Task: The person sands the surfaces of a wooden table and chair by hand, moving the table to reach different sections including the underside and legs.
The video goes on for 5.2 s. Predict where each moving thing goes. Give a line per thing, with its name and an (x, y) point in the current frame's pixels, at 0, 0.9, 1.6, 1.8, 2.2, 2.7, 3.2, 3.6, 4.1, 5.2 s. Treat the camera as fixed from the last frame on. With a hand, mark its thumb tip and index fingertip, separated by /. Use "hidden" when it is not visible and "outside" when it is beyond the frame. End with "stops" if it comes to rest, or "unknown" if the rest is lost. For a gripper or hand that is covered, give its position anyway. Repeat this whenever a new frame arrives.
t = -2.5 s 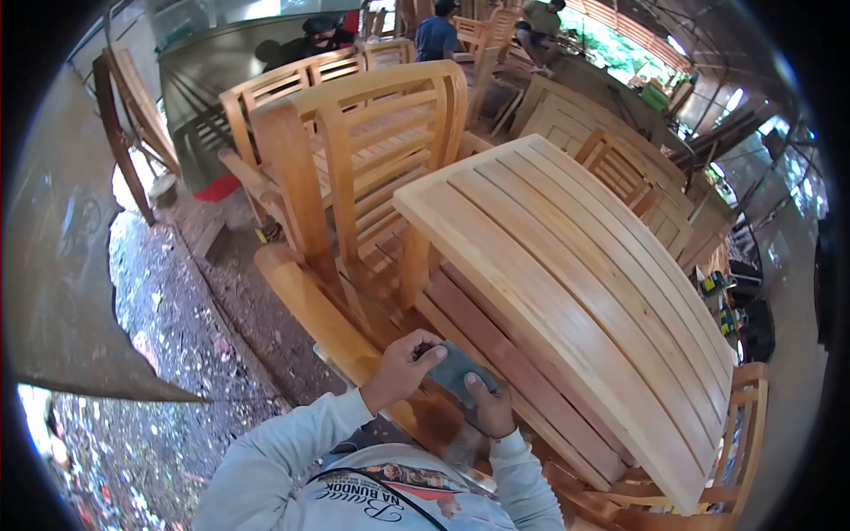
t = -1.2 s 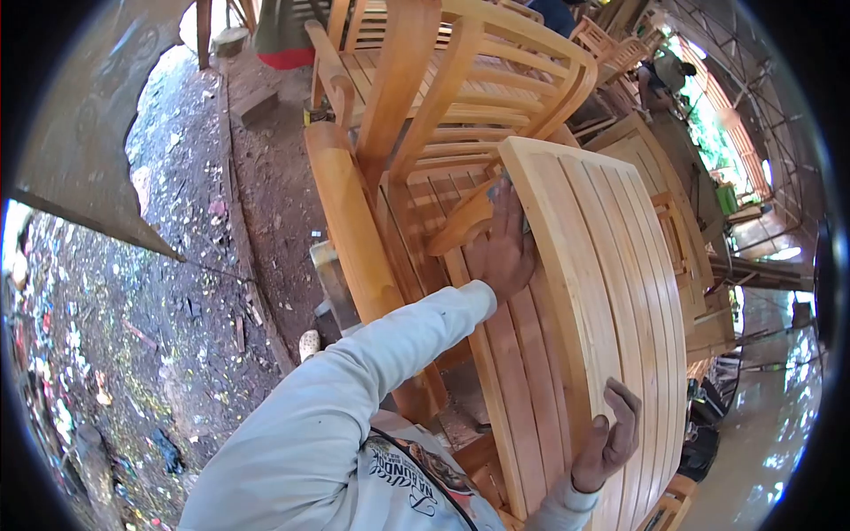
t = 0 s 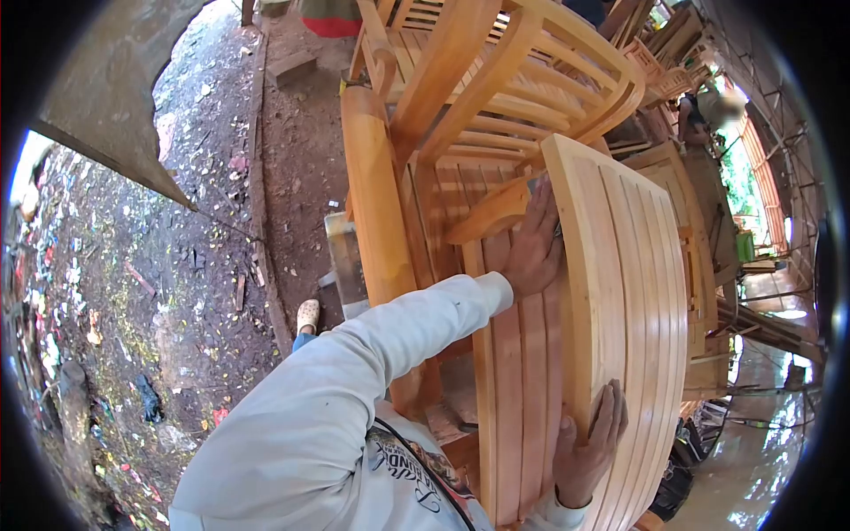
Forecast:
gray sanding pad: (543, 199) (536, 214) (512, 213) (512, 218) (515, 221) (469, 230) (479, 231) (506, 205) (479, 215) hidden
left hand: (553, 235)/(557, 183) (538, 223)/(534, 189) (522, 212)/(515, 191) (519, 219)/(510, 199) (525, 224)/(513, 201) (473, 225)/(466, 221) (481, 226)/(479, 223) (506, 205)/(503, 191) (488, 209)/(480, 198) (450, 209)/(452, 213)
right hand: (572, 415)/(613, 388) (581, 414)/(613, 390) (586, 414)/(613, 391) (586, 415)/(613, 393) (587, 416)/(613, 393) (589, 418)/(613, 394) (595, 420)/(613, 395) (595, 421)/(612, 395) (595, 420)/(612, 394) (608, 415)/(620, 393)

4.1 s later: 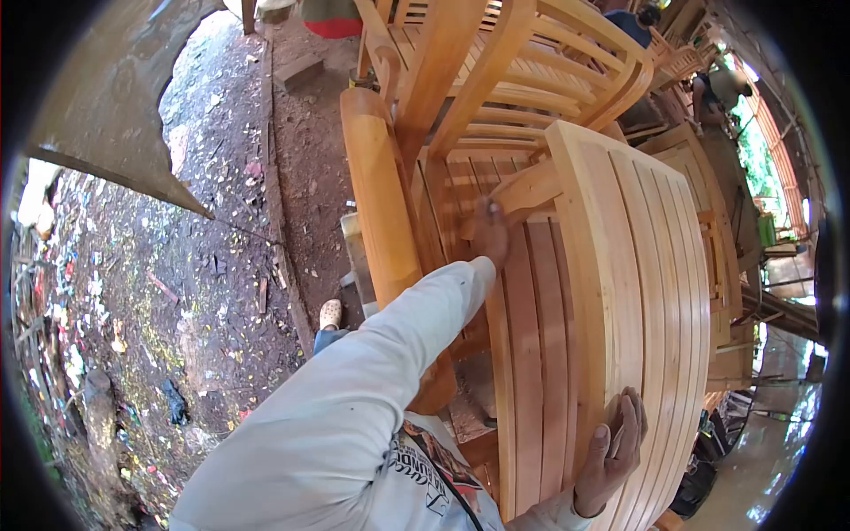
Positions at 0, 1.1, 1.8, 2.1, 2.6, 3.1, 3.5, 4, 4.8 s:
gray sanding pad: (490, 210) hidden hidden hidden hidden (482, 216) (506, 95) (528, 316) (521, 267)
left hand: (498, 203)/(491, 191) (463, 204)/(466, 207) (471, 231)/(468, 233) (468, 210)/(470, 216) (463, 212)/(462, 215) (492, 215)/(496, 216) (504, 99)/(517, 97) (517, 314)/(515, 292) (494, 214)/(517, 208)
right hand: (607, 426)/(627, 397) (620, 422)/(634, 396) (615, 424)/(629, 397) (617, 426)/(630, 399) (616, 425)/(630, 399) (616, 429)/(633, 401) (624, 435)/(634, 408) (516, 372)/(524, 343) (501, 276)/(531, 270)

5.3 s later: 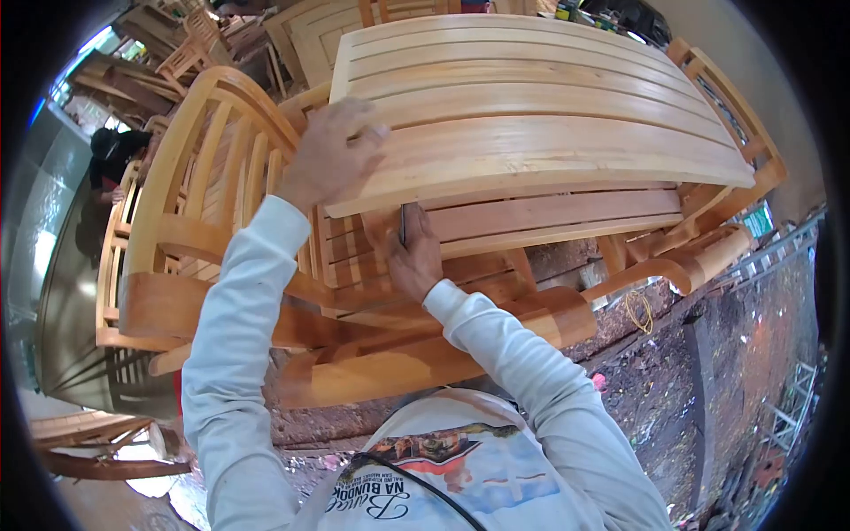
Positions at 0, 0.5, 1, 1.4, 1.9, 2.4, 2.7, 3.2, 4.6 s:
gray sanding pad: (405, 224) (403, 229) (408, 226) (405, 233) (403, 226) (407, 235) (412, 240) (411, 239) (425, 245)
left hand: (376, 128)/(364, 108) (392, 145)/(380, 112) (391, 146)/(381, 115) (392, 145)/(386, 115) (394, 146)/(391, 117) (390, 144)/(390, 115) (390, 144)/(390, 115) stops
right hand: (396, 234)/(404, 198) (404, 232)/(404, 205) (403, 237)/(408, 200) (402, 246)/(408, 207) (403, 247)/(412, 209) (399, 253)/(409, 216) (404, 260)/(411, 222) (402, 264)/(412, 225) (420, 244)/(423, 255)

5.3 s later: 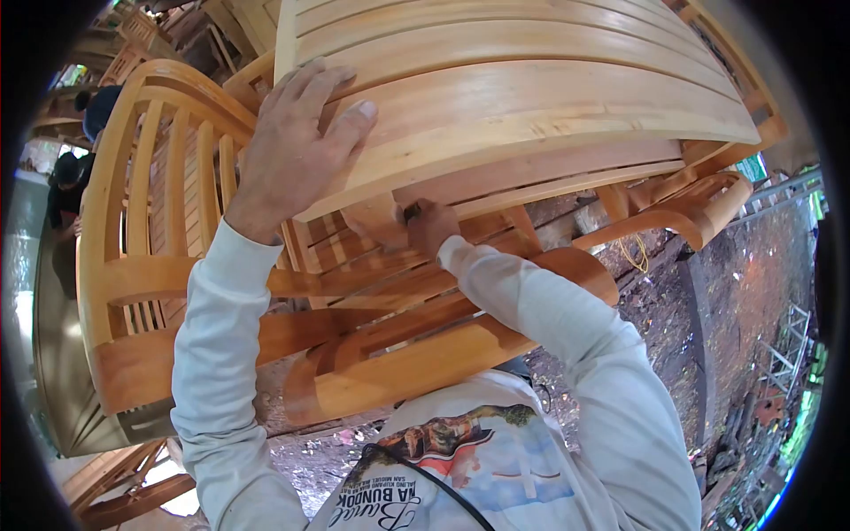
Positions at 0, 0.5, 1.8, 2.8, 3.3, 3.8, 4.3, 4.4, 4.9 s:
gray sanding pad: (412, 214) (412, 213) (409, 208) (413, 209) (434, 254) (434, 256) (422, 247) (425, 247) (418, 247)
right hand: (397, 217)/(412, 215) (410, 225)/(414, 220) (399, 210)/(405, 203) (408, 199)/(409, 197) (418, 252)/(428, 238) (440, 258)/(440, 254) (419, 245)/(427, 250) (422, 243)/(430, 246) (414, 240)/(422, 242)

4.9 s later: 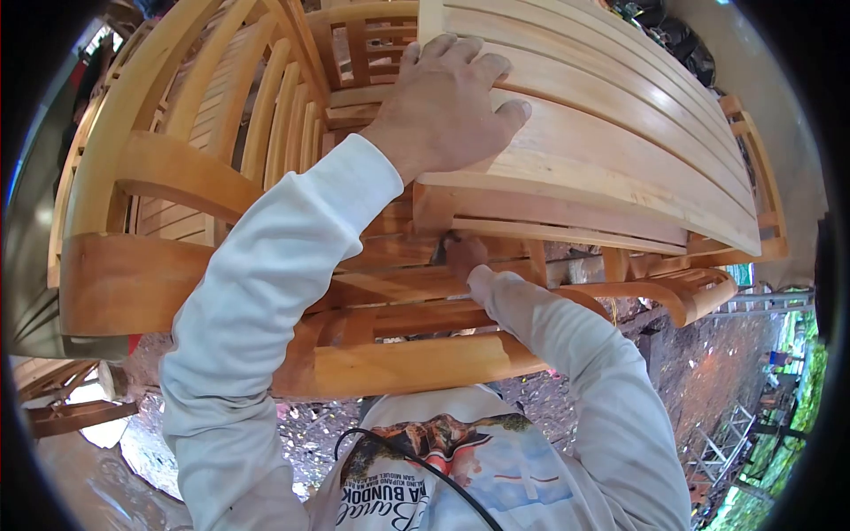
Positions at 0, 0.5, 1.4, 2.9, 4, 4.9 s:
gray sanding pad: (445, 247) (499, 252) (391, 290) (418, 203) (456, 198) (415, 230)
left hand: (515, 107)/(495, 65) (477, 65)/(459, 34) (413, 306)/(383, 252) (426, 224)/(410, 176) (456, 208)/(435, 154) (428, 241)/(414, 196)
right hand: (446, 239)/(449, 243) (513, 241)/(507, 234) (426, 317)/(409, 280) (547, 193)/(564, 125) stops

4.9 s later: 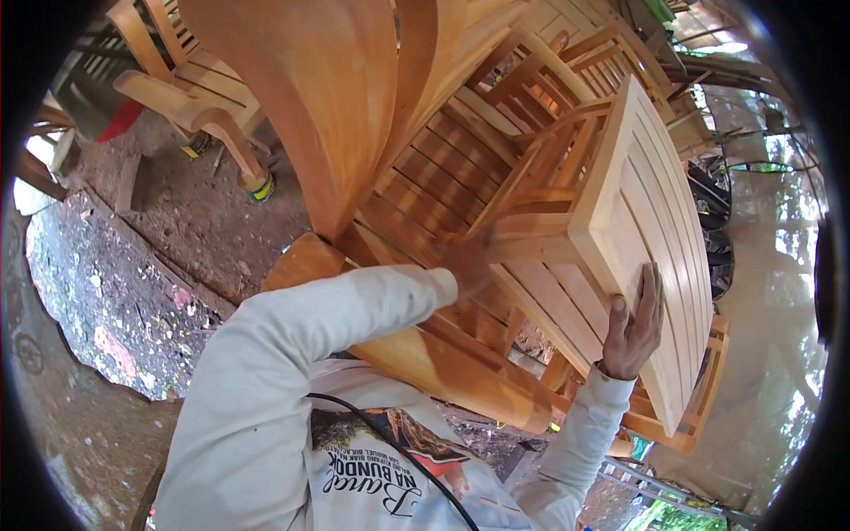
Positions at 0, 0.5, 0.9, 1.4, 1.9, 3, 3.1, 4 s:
gray sanding pad: (483, 247) (471, 247) (449, 244) (456, 247) (450, 245) (485, 238) (503, 232) (567, 211)
left hand: (488, 263)/(502, 223) (473, 266)/(482, 231) (442, 258)/(454, 228) (447, 259)/(457, 227) (439, 263)/(449, 237) (477, 257)/(487, 227) (485, 258)/(497, 220) (575, 237)/(591, 184)

